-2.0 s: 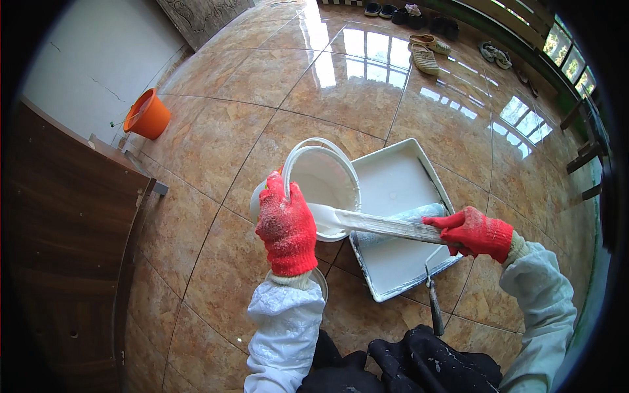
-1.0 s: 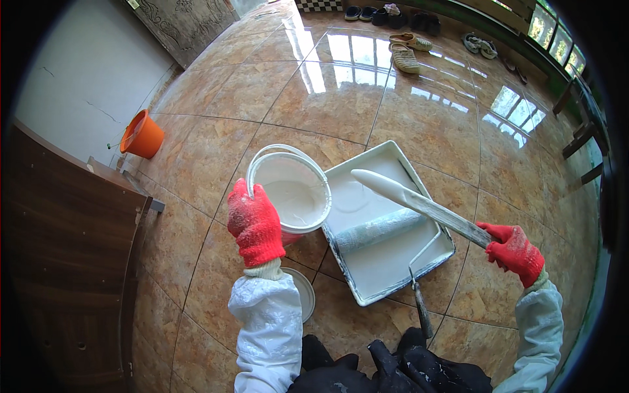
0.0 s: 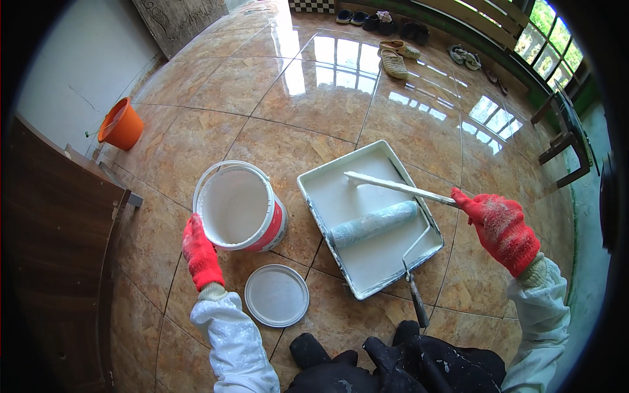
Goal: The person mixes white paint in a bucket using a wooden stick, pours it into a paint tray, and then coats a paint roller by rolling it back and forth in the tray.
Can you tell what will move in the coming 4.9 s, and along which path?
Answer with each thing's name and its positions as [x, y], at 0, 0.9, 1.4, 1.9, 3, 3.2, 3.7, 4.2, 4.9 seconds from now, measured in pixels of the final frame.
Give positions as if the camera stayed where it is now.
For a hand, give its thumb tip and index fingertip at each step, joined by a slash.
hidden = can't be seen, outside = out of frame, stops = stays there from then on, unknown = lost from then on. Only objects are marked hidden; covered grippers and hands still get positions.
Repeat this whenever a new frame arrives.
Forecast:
white paint bucket with red label: [241, 208] [239, 208] [239, 208] [239, 208] [239, 208] [239, 205] [244, 197] [224, 218] [237, 225]
round white printed bucket lid: [276, 296] [276, 296] [276, 296] [276, 296] [265, 163] [227, 153] [236, 153] [215, 197] [226, 215]
paint-coated wooden stirring stick: [405, 189] [403, 207] [410, 195] [420, 200] stops
left hand: [195, 219]/[192, 217] [257, 309]/[243, 301] [260, 316]/[249, 312] [262, 305]/[252, 300] [203, 235]/[204, 231] [212, 210]/[210, 211] [225, 199]/[222, 202] [196, 218]/[213, 223] [211, 219]/[215, 216]
right hand: [479, 215]/[457, 194] [460, 242]/[455, 215] [459, 219]/[457, 195] [324, 291]/[323, 271] [344, 158]/[339, 134] [311, 150]/[298, 119] [334, 170]/[316, 131] [280, 236]/[255, 209] [263, 223]/[240, 196]

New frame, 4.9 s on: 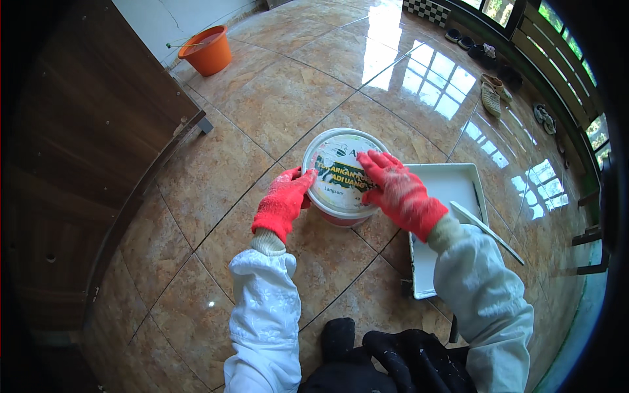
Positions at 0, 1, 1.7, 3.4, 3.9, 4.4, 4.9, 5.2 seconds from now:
white paint bucket with red label: [346, 187] [348, 175] [354, 177] outside hidden hidden hidden hidden
round white printed bucket lid: [347, 173] [345, 174] [353, 172] outside hidden hidden hidden hidden
left hand: [314, 171]/[311, 170] [312, 152]/[307, 149] [345, 192]/[314, 152] unknown
right hand: [369, 195]/[358, 160] [354, 162]/[347, 129] [350, 184]/[349, 184] outside unknown

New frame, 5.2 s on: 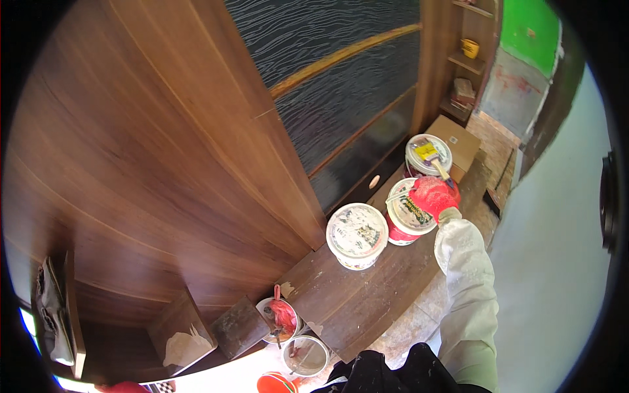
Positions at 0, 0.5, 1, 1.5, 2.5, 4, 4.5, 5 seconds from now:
white paint bucket with red label: [409, 213] [392, 195] [393, 196] [405, 197] [413, 190] hidden hidden hidden
round white printed bucket lid: [412, 205] [393, 189] [392, 191] [403, 193] [416, 180] hidden hidden hidden
left hand: [106, 371]/[97, 366] [100, 390]/[94, 388] outside [102, 389]/[96, 390] [115, 388]/[101, 392] [146, 363]/[145, 352] [161, 357]/[168, 358] [158, 294]/[161, 294]
right hand: [412, 192]/[417, 191] [390, 176]/[397, 174] [390, 182]/[387, 173] [403, 188]/[406, 182] [416, 174]/[414, 161] unknown

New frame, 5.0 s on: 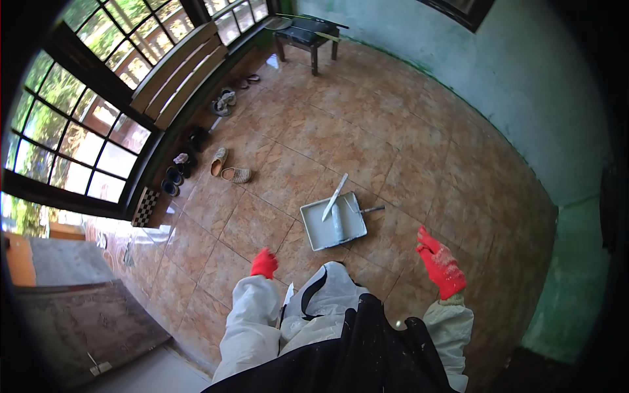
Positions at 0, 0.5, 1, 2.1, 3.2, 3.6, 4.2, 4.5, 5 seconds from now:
paint-coated wooden stirring stick: [335, 196] [335, 196] [335, 196] [331, 215] [329, 210] [336, 220] [334, 220] [337, 213] [333, 221]
left hand: [262, 258]/[265, 259] [380, 222]/[384, 223] [382, 219]/[381, 224] [365, 203]/[369, 201] [365, 203]/[369, 201] [364, 204]/[369, 201] [362, 203]/[361, 210] [361, 202]/[365, 203] [358, 205]/[361, 204]
right hand: [416, 247]/[418, 227] [421, 174]/[413, 171] [360, 183]/[345, 178] [343, 195]/[335, 199] [341, 194]/[333, 197] [346, 200]/[339, 205] [345, 202]/[338, 206] [348, 193]/[340, 198] [342, 204]/[335, 208]

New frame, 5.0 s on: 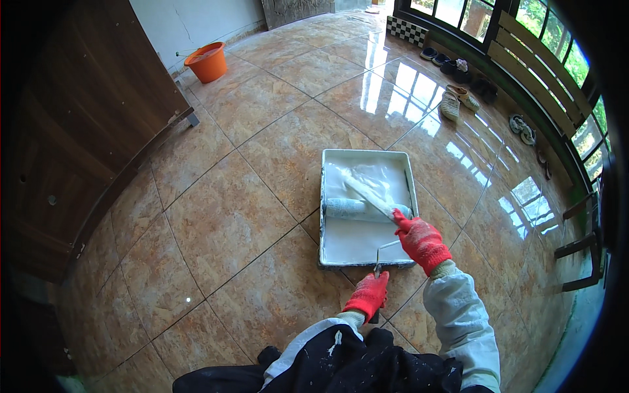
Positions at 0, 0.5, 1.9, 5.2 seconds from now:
paint-coated wooden stirring stick: [374, 200] [395, 201] [401, 207] [417, 207]
right hand: [403, 232]/[397, 215] [423, 235]/[419, 216] [433, 247]/[430, 225] [440, 246]/[440, 224]

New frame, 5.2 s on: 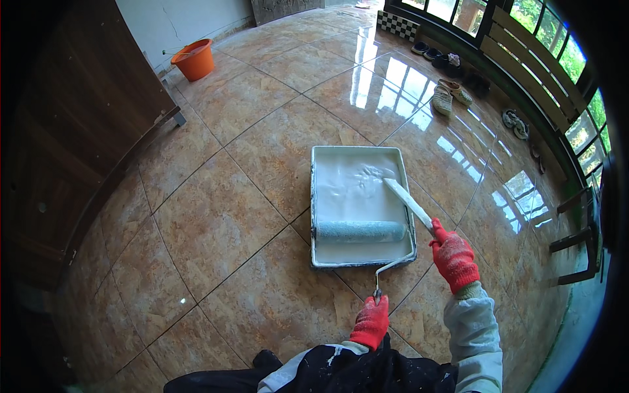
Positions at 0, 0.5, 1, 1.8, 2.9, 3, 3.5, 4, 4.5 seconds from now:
paint-coated wooden stirring stick: [412, 205] [388, 206] [401, 199] [384, 213] [408, 205] [408, 204] [389, 211] [396, 197] [378, 210]
right hand: [435, 244]/[435, 221] [416, 248]/[415, 223] [423, 236]/[423, 214] [409, 251]/[408, 228] [424, 244]/[428, 222] [426, 244]/[429, 221] [414, 250]/[415, 228] [417, 236]/[418, 215] [409, 248]/[405, 226]

